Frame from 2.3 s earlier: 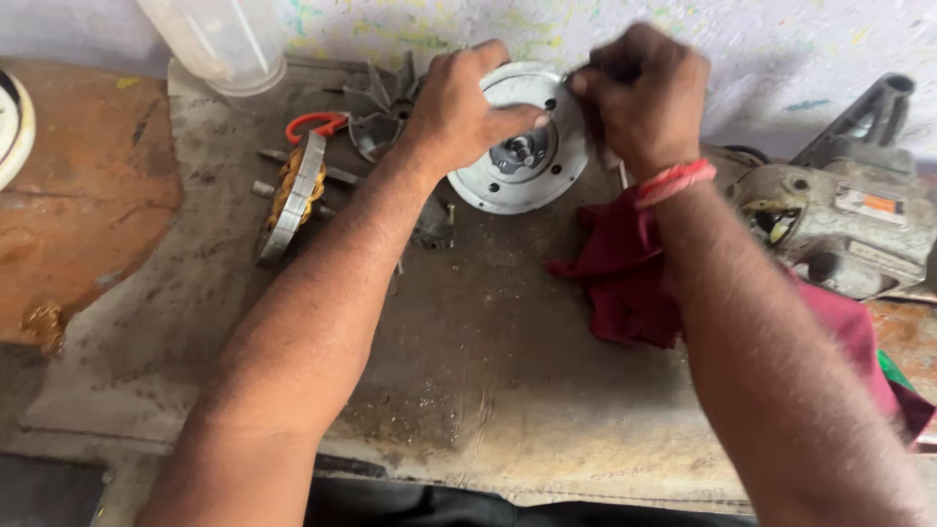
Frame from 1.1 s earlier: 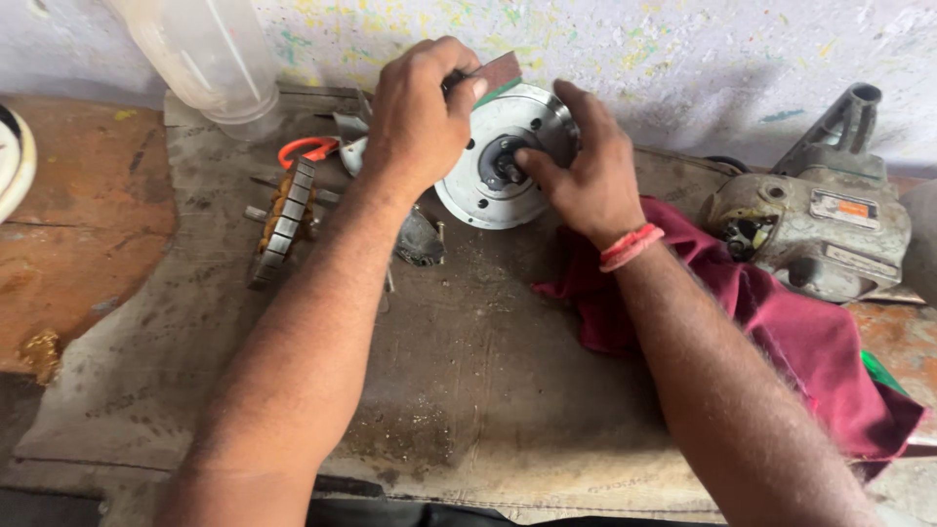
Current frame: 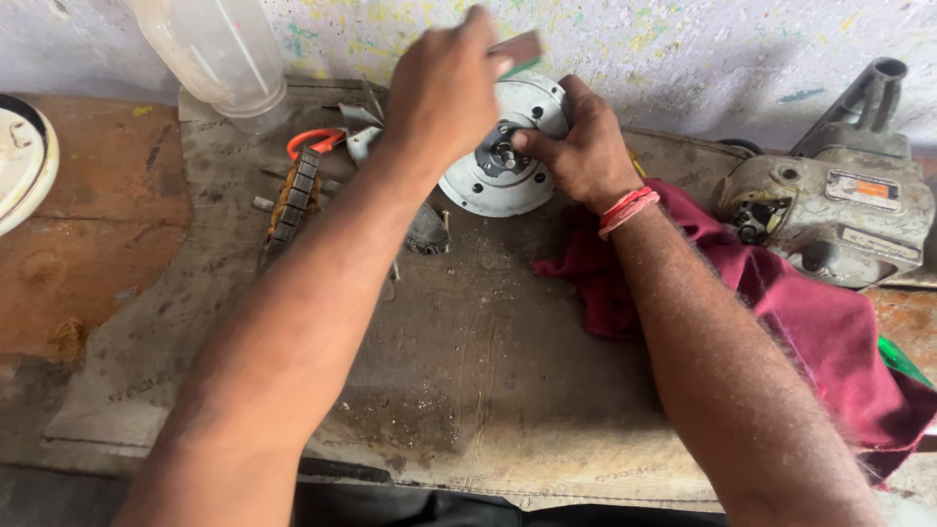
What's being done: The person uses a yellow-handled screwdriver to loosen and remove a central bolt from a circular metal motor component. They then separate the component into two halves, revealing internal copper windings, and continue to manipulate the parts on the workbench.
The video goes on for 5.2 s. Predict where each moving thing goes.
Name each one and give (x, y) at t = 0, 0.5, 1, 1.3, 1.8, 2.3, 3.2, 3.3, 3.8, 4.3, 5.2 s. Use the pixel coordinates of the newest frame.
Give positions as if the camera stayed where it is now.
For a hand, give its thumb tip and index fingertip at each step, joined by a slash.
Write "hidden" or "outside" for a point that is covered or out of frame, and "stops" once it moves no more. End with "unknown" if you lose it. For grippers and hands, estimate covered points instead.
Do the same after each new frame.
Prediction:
round metal motor plate with shaft: (505, 145) (507, 145) (512, 144) (512, 136) (513, 142) (512, 142) (508, 140) (506, 140) (506, 140) (519, 146) (526, 150)
piece of brown sandpaper: (512, 56) (459, 79) (485, 65) (477, 59) (479, 81) (496, 51) (451, 66) (482, 43) (640, 64) (590, 98) (532, 78)
left hand: (503, 59)/(484, 53) (452, 90)/(445, 91) (481, 77)/(463, 77) (468, 74)/(455, 64) (467, 94)/(454, 91) (485, 73)/(473, 65) (444, 82)/(426, 72) (476, 62)/(460, 69) (538, 81)/(501, 23) (532, 130)/(530, 70) (528, 145)/(519, 98)
right hand: (520, 141)/(540, 107) (520, 140)/(544, 116) (524, 138)/(547, 109) (523, 133)/(549, 107) (525, 141)/(553, 116) (525, 143)/(553, 120) (516, 139)/(559, 111) (528, 108)/(592, 50) (646, 92)/(636, 27) (596, 114)/(596, 90) (561, 126)/(544, 86)

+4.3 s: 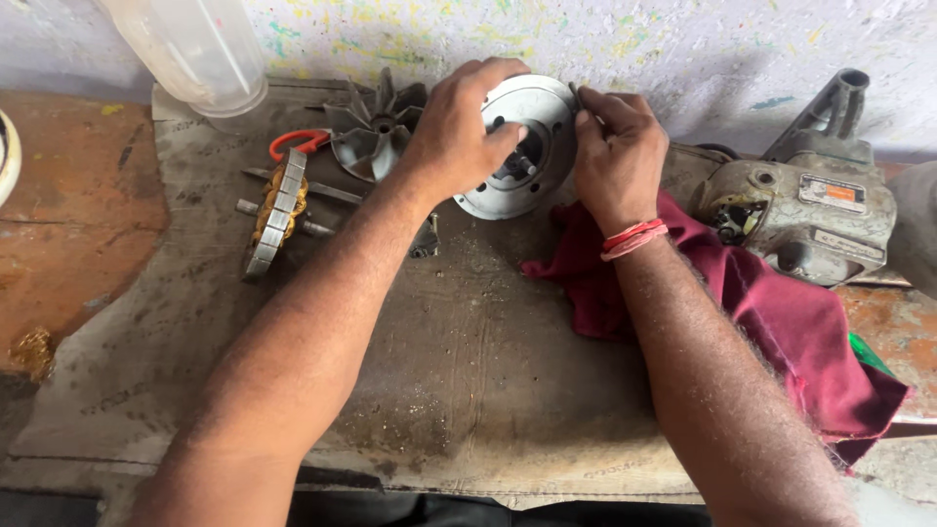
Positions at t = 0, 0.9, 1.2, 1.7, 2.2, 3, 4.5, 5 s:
round metal motor plate with shaft: (512, 146) (519, 150) (529, 146) (527, 147) (525, 148) (535, 153) (528, 151) (523, 148)
piece of brown sandpaper: (581, 100) (526, 79) (576, 103) (568, 84) (556, 75) (584, 96) (575, 100) (555, 77)
left hand: (524, 130)/(523, 71) (520, 145)/(511, 98) (524, 141)/(513, 93) (525, 140)/(517, 94) (526, 143)/(518, 93) (527, 140)/(516, 94) (522, 136)/(511, 90) (517, 134)/(506, 85)
right hand: (588, 115)/(587, 92) (555, 127)/(539, 87) (579, 122)/(580, 95) (575, 106)/(570, 72) (562, 111)/(556, 79) (590, 120)/(584, 87) (576, 130)/(577, 83) (563, 135)/(558, 79)

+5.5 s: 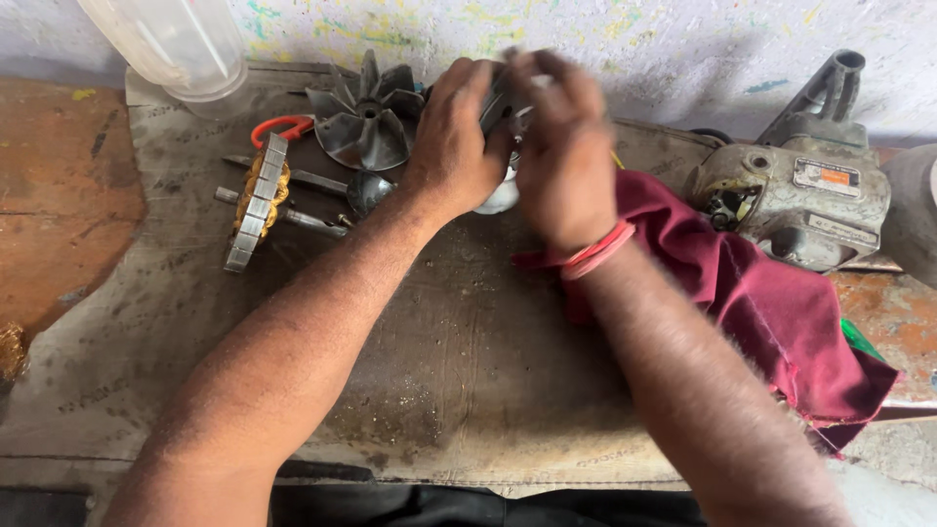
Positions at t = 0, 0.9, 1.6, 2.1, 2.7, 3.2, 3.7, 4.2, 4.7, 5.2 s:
piece of brown sandpaper: (511, 62) (538, 57) (573, 113) (573, 102) (577, 101) (568, 93) (568, 94) (579, 105) (564, 74) (579, 146)
left hand: (504, 127)/(500, 72) (506, 123)/(501, 75) (505, 120)/(496, 71) (488, 121)/(480, 67) (519, 116)/(464, 54) (511, 119)/(473, 84) (512, 120)/(479, 87) (510, 124)/(477, 91) (510, 119)/(476, 83) (524, 117)/(495, 58)
right hand: (550, 131)/(520, 74) (561, 134)/(543, 69) (571, 131)/(564, 87) (581, 117)/(583, 85) (561, 105)/(574, 94) (559, 95)/(568, 84) (561, 103)/(568, 87) (566, 106)/(573, 92) (549, 77)/(561, 66) (576, 125)/(580, 124)

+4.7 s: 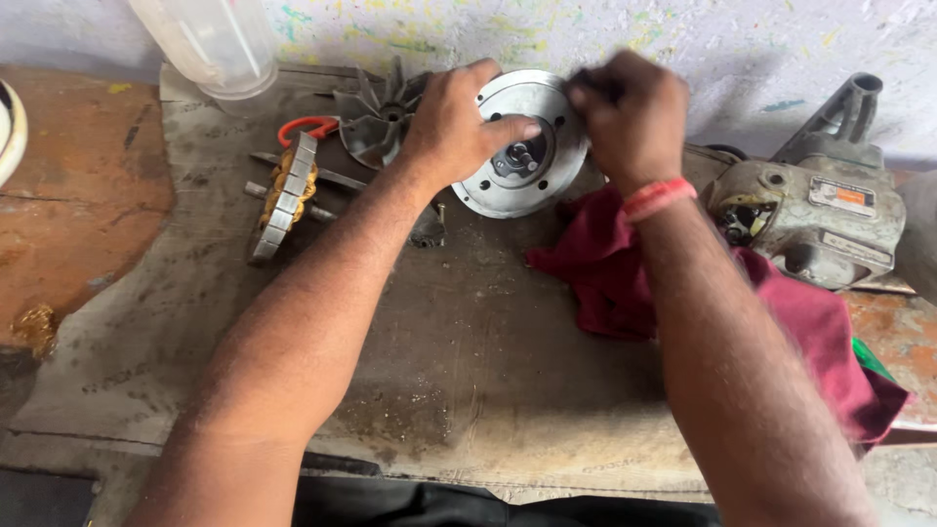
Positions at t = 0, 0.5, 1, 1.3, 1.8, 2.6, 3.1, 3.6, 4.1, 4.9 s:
round metal motor plate with shaft: (518, 145) (515, 149) (514, 143) (529, 140) (533, 151) (533, 150) (537, 150) (539, 150) (533, 156) (541, 149)
piece of brown sandpaper: (589, 85) (601, 155) (615, 144) (613, 142) (614, 113) (601, 87) (617, 127) (601, 73) (521, 82) (619, 95)
left hand: (534, 126)/(503, 91) (549, 125)/(523, 68) (539, 109)/(516, 78) (526, 91)/(517, 91) (557, 133)/(522, 99) (550, 139)/(527, 105) (554, 136)/(517, 92) (550, 137)/(531, 100) (549, 135)/(534, 96) (558, 135)/(528, 90)
right hand: (574, 87)/(586, 77) (598, 135)/(602, 134) (625, 115)/(626, 113) (610, 124)/(615, 122) (606, 115)/(620, 106) (599, 97)/(601, 87) (613, 125)/(625, 114) (585, 75)/(591, 63) (544, 77)/(536, 65) (600, 94)/(608, 80)

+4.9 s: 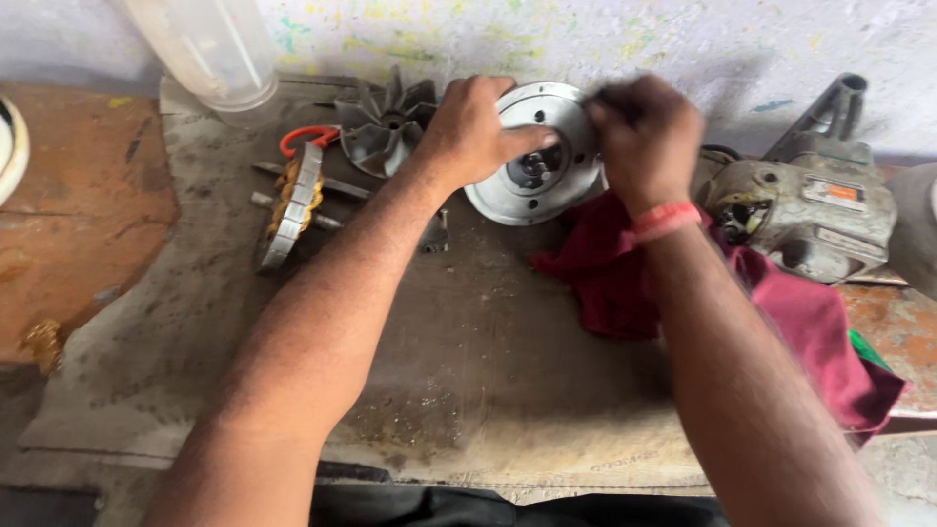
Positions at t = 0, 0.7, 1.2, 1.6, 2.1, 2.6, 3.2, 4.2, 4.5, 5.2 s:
piece of brown sandpaper: (608, 100) (574, 112) (582, 103) (596, 120) (570, 99) (565, 101) (562, 103) (567, 107) (571, 111) (575, 137)
left hand: (550, 140)/(519, 97) (537, 99)/(515, 115) (546, 101)/(523, 115) (545, 103)/(525, 108) (541, 97)/(524, 113) (534, 93)/(512, 107) (532, 86)/(523, 104) (531, 88)/(521, 105) (532, 93)/(515, 107) (534, 81)/(518, 74)
right hand: (589, 98)/(597, 85) (565, 128)/(588, 124) (573, 114)/(595, 117) (573, 120)/(610, 128) (570, 113)/(609, 120) (558, 112)/(595, 119) (555, 115)/(598, 125) (558, 117)/(601, 130) (566, 119)/(605, 132) (566, 131)/(606, 143)

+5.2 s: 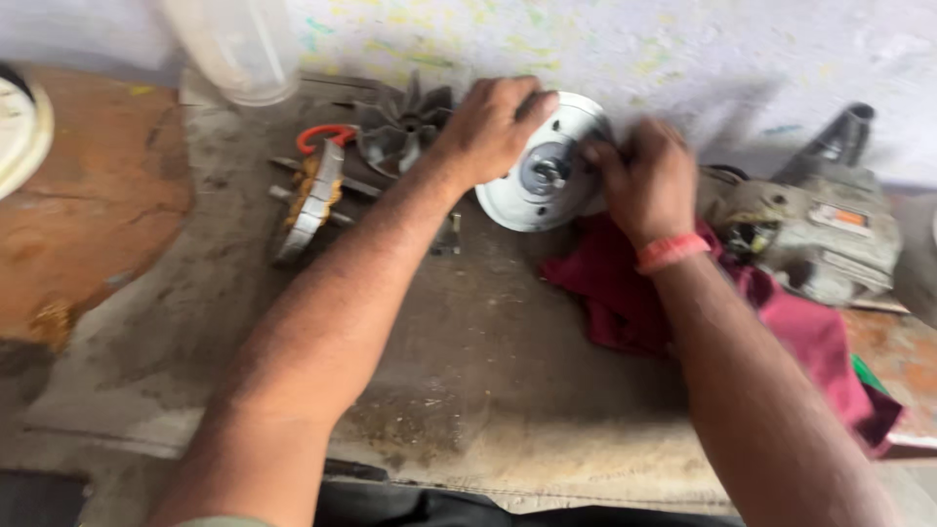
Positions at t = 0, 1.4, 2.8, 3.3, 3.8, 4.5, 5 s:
round metal motor plate with shaft: (543, 162) (586, 111) (592, 122) (585, 127) (585, 134) stops
piece of brown sandpaper: (600, 145) (659, 131) (630, 131) (642, 115) (652, 96) (623, 160) (602, 213)
left hand: (564, 89)/(548, 82) (533, 62)/(546, 89) (616, 95)/(556, 39) (623, 105)/(563, 54) (615, 106)/(556, 54) (619, 108)/(562, 47) (611, 113)/(564, 42)
right hand: (591, 139)/(630, 152) (668, 162)/(668, 121) (659, 227)/(638, 129) (658, 218)/(661, 117) (650, 191)/(656, 75) (625, 260)/(633, 153) (660, 294)/(638, 225)

